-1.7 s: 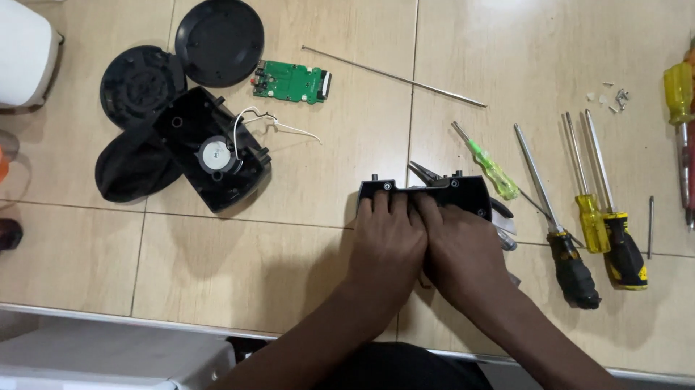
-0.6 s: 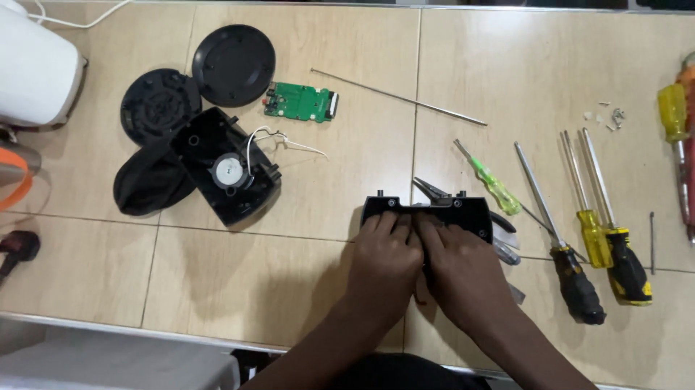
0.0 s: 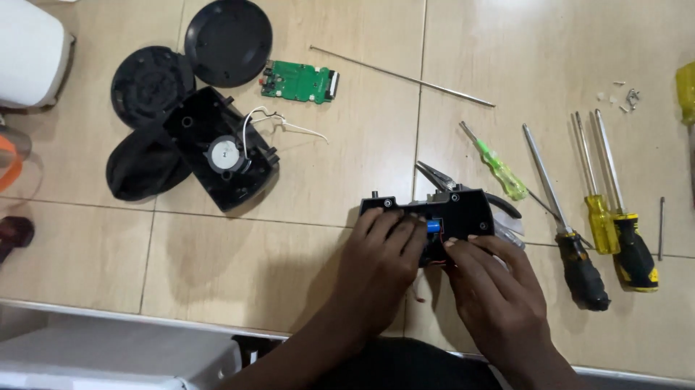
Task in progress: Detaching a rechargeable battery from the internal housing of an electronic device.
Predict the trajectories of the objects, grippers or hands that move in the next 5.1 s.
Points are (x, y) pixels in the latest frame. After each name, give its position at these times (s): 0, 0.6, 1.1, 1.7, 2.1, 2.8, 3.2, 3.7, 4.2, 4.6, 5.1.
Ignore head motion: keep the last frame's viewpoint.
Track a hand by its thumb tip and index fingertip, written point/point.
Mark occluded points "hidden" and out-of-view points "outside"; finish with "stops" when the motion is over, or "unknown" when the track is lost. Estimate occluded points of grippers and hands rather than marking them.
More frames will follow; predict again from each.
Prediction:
black plastic housing with blue battery: (428, 225) (424, 225) (421, 228) (423, 230) (422, 213) (433, 209) (430, 203) (430, 203) (433, 204) (430, 207) (430, 210)
left hand: (413, 241)/(422, 220) (409, 278)/(394, 228) (384, 265)/(393, 249) (387, 267)/(396, 259) (395, 242)/(410, 218) (401, 234)/(412, 228) (405, 235)/(415, 231) (403, 237)/(416, 218) (411, 233)/(418, 216) (410, 229)/(417, 223) (406, 235)/(415, 229)
right hand: (450, 260)/(448, 246) (452, 255)/(449, 239) (538, 252)/(522, 248) (396, 293)/(425, 259) (451, 266)/(428, 232) (447, 249)/(425, 222) (456, 251)/(426, 212) (443, 238)/(425, 203) (444, 240)/(432, 222) (437, 239)/(422, 209) (437, 240)/(418, 210)

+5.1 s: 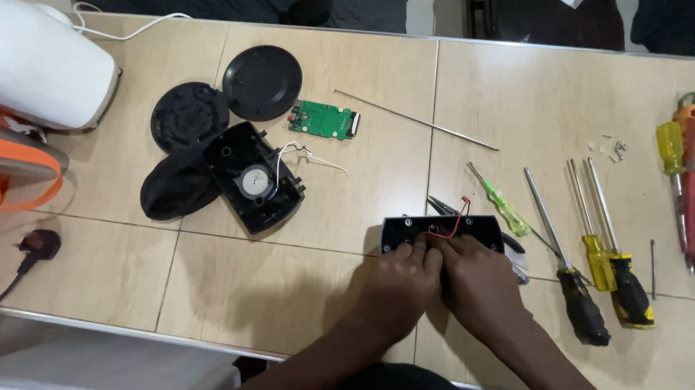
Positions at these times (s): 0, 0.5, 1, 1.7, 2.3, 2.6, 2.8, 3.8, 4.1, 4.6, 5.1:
left hand: (420, 263)/(429, 258) (420, 264)/(425, 261) (424, 268)/(431, 263) (416, 280)/(425, 250) (419, 283)/(420, 274) (417, 281)/(421, 267) (418, 279)/(423, 264) (419, 279)/(425, 264) (418, 286)/(422, 267) (419, 284)/(422, 267) (414, 289)/(426, 264)
right hand: (447, 270)/(430, 241) (446, 277)/(433, 257) (446, 275)/(432, 253) (443, 271)/(430, 252) (440, 275)/(431, 263) (442, 273)/(427, 256) (443, 273)/(424, 248) (448, 274)/(434, 266) (441, 284)/(434, 268) (448, 283)/(440, 273) (445, 281)/(433, 262)

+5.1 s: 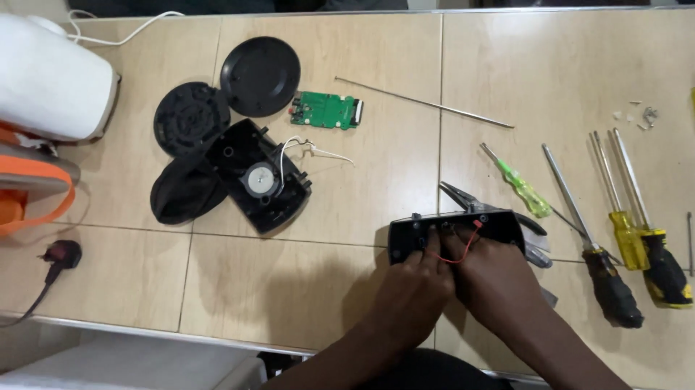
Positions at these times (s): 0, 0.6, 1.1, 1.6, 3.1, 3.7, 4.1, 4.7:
black plastic housing with blue battery: (456, 242) (453, 253) (451, 255) (450, 254) (454, 254) (454, 260) stops
left hand: (430, 282)/(441, 256) (432, 290)/(445, 282) (439, 285)/(416, 243) (435, 287)/(416, 251) (434, 281)/(411, 241) (428, 285)/(419, 249) (424, 286)/(421, 249) (423, 279)/(417, 264)
right hand: (462, 272)/(449, 252) (455, 286)/(451, 272) (458, 289)/(442, 262) (456, 285)/(439, 260) (456, 277)/(443, 259) (454, 280)/(439, 256) (444, 283)/(434, 254) (435, 288)/(440, 264)

